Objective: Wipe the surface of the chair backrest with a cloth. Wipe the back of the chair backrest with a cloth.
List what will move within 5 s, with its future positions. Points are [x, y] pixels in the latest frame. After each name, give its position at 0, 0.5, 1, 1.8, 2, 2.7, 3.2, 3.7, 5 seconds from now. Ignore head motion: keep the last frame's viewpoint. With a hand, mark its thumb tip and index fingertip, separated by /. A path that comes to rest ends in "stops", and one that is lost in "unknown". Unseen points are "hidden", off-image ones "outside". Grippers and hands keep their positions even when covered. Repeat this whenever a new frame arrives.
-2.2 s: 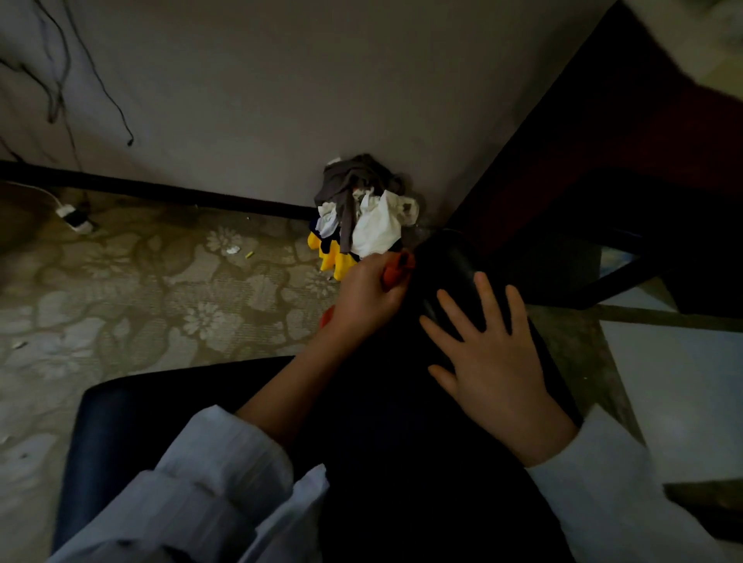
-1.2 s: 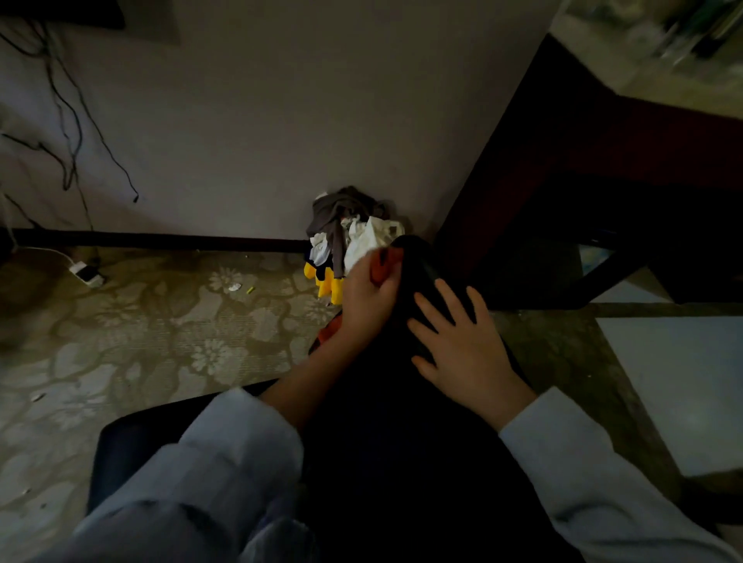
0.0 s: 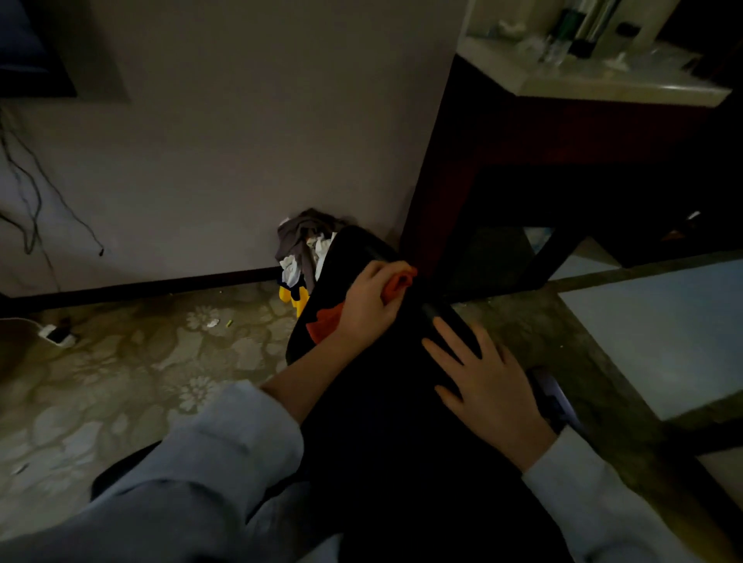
red cloth: [392, 286] [403, 323] [347, 406] [196, 400] [139, 500] [150, 562] outside outside outside
black office chair: [389, 435] [415, 496] [387, 531] [323, 451] [324, 452] [290, 451] [228, 458] [168, 517] outside
left hand: [400, 288]/[408, 269] [414, 327]/[412, 309] [356, 419]/[352, 401] [206, 405]/[207, 395] [173, 447]/[175, 437] [157, 546]/[157, 533] outside outside outside
right hand: [439, 394]/[429, 342] [435, 418]/[436, 346] [383, 482]/[381, 422] [337, 411]/[331, 355] [252, 453]/[251, 405] outside/[226, 542] outside/[252, 556] outside outside

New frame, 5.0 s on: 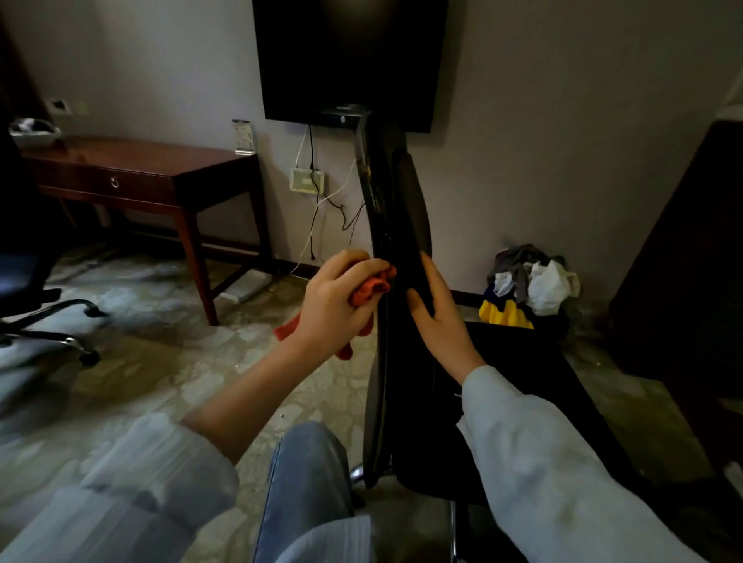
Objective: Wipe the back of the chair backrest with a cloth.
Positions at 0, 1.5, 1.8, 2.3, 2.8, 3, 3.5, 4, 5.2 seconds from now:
red cloth: [368, 290] [353, 250] [330, 190] [330, 153] [332, 160] [327, 176] [332, 167] [342, 195] [351, 197]
black office chair: [424, 366] [398, 333] [398, 333] [398, 333] [398, 333] [398, 333] [398, 333] [398, 333] [402, 317]
left hand: [379, 283]/[382, 261] [365, 240]/[370, 218] [338, 165]/[340, 147] [348, 142]/[350, 129] [349, 145]/[350, 134] [345, 125]/[344, 132] [356, 130]/[355, 129] [365, 185]/[368, 170] [361, 173]/[358, 162]
right hand: [404, 289]/[415, 250] [400, 281]/[406, 238] [356, 237]/[380, 178] [350, 227]/[371, 168] [352, 226]/[371, 170] [353, 225]/[373, 171] [360, 232]/[379, 177] [359, 236]/[383, 180] [384, 253]/[395, 208]

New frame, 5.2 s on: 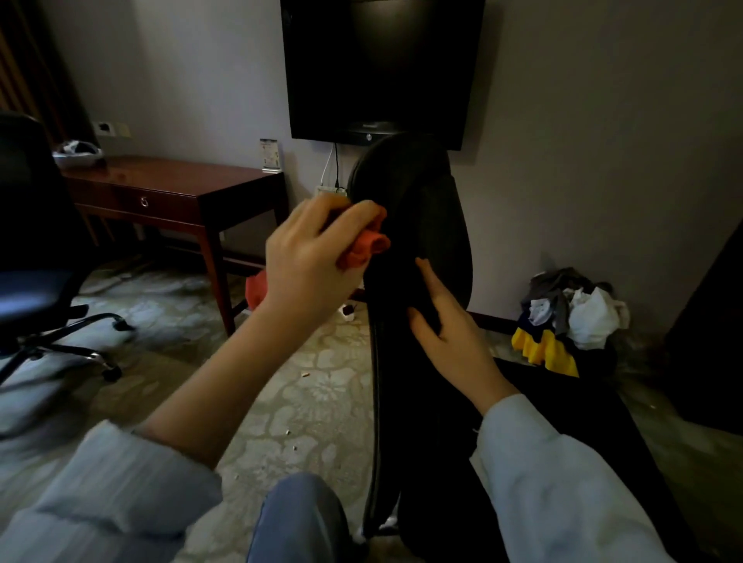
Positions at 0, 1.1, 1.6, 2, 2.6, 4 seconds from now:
red cloth: [361, 245] [345, 352] [348, 356] [347, 290] [368, 292] [364, 313]
black office chair: [424, 383] [410, 368] stops
left hand: [373, 217]/[370, 202] [359, 339]/[362, 319] [357, 339]/[360, 323] [356, 274]/[355, 258] [370, 279]/[363, 259] [374, 306]/[367, 277]
right hand: [403, 306]/[418, 253] [389, 324]/[414, 271] [394, 320]/[408, 274] [395, 319]/[414, 275] [394, 323]/[413, 274] [394, 328]/[407, 279]

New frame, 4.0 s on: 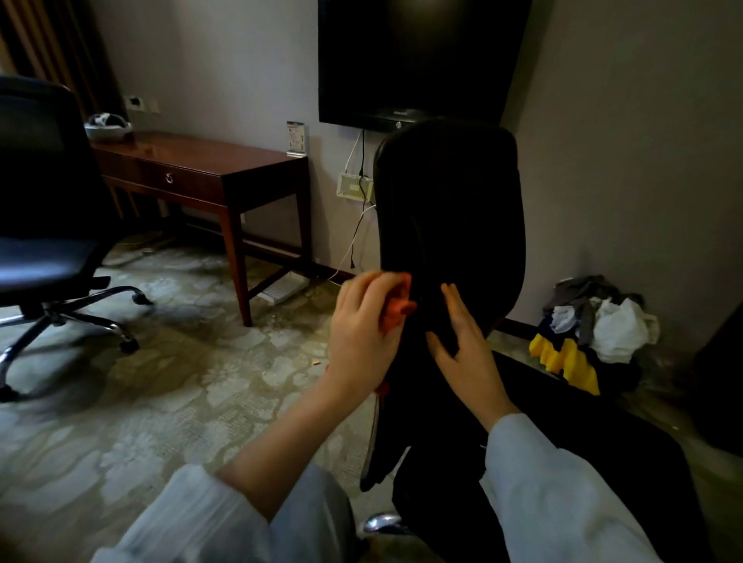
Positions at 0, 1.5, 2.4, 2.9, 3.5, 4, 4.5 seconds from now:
red cloth: [396, 311] [398, 361] [373, 367] [373, 394] [382, 444] [387, 425] [425, 417]
left hand: [407, 304]/[402, 272] [400, 350]/[411, 332] [380, 349]/[389, 328] [383, 386]/[399, 370] [400, 429]/[407, 413] [397, 416]/[404, 393] [432, 406]/[423, 394]
right hand: [423, 328]/[441, 277] [426, 341]/[443, 289] [430, 356]/[450, 309] [435, 362]/[450, 315] [449, 383]/[457, 339] [421, 400]/[459, 350] [413, 421]/[431, 377]

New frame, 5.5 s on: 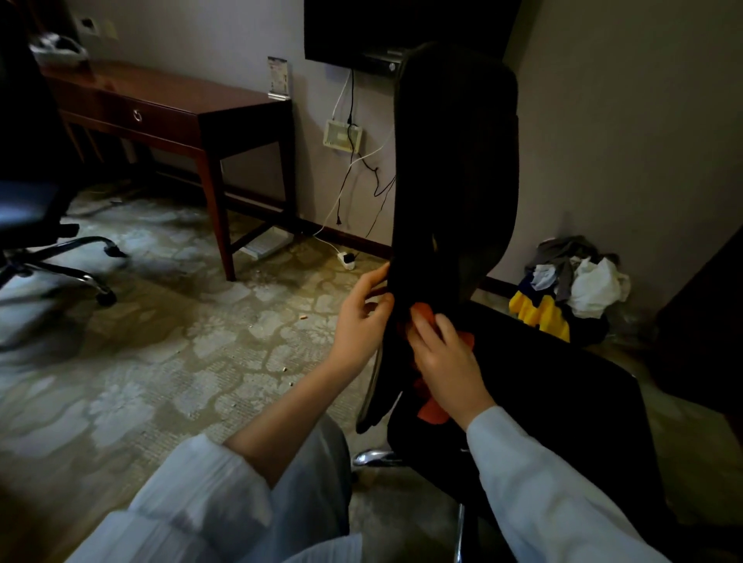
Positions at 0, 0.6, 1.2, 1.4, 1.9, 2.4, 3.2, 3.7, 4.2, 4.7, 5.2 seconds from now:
red cloth: [431, 354] [423, 352] [430, 410] [433, 449] [412, 493] [411, 398] [407, 424] [395, 397] [360, 395] [375, 410] [383, 409]
black office chair: [441, 302] [441, 302] [465, 344] [469, 380] [453, 370] stops
left hand: [389, 294]/[393, 265] [376, 319]/[385, 263] [401, 392]/[412, 324] [412, 417]/[421, 381] [422, 462]/[418, 439] [395, 403]/[418, 372] [395, 427]/[415, 406] [388, 401]/[402, 379] [366, 376]/[353, 357] [379, 395]/[376, 393] [389, 409]/[379, 390]
right hand: [424, 353]/[412, 327] [425, 338]/[415, 316] [448, 379]/[450, 351] [442, 428]/[440, 405] [424, 467]/[429, 428] [441, 414]/[497, 366] [451, 407]/[482, 367] [442, 390]/[470, 353] [433, 375]/[448, 330] [419, 353]/[390, 332] [423, 356]/[389, 331]

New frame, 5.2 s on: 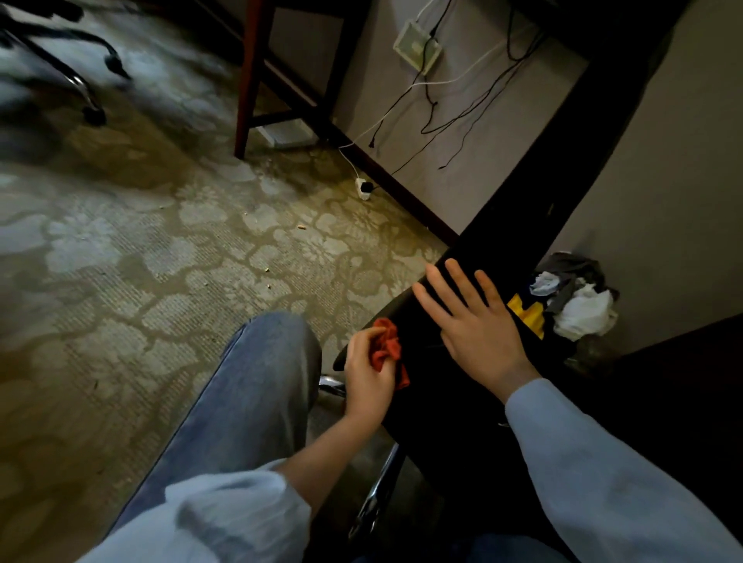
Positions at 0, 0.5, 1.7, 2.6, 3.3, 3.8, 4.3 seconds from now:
red cloth: [385, 348] [414, 331] [364, 364] [376, 349] [380, 366] [379, 339] [435, 359]
black office chair: [488, 302] [488, 302] [488, 302] [488, 302] [488, 302] [488, 302] [554, 401]
left hand: [390, 351]/[392, 329] [416, 337]/[415, 313] [364, 362]/[356, 332] [381, 354]/[381, 329] [379, 353]/[377, 344] [389, 338]/[387, 327] [440, 375]/[450, 353]
right hand: [452, 314]/[428, 275] [446, 320]/[424, 278] [422, 350]/[403, 306] [426, 344]/[407, 308] [426, 351]/[410, 316] [422, 362]/[408, 329] [433, 431]/[444, 441]

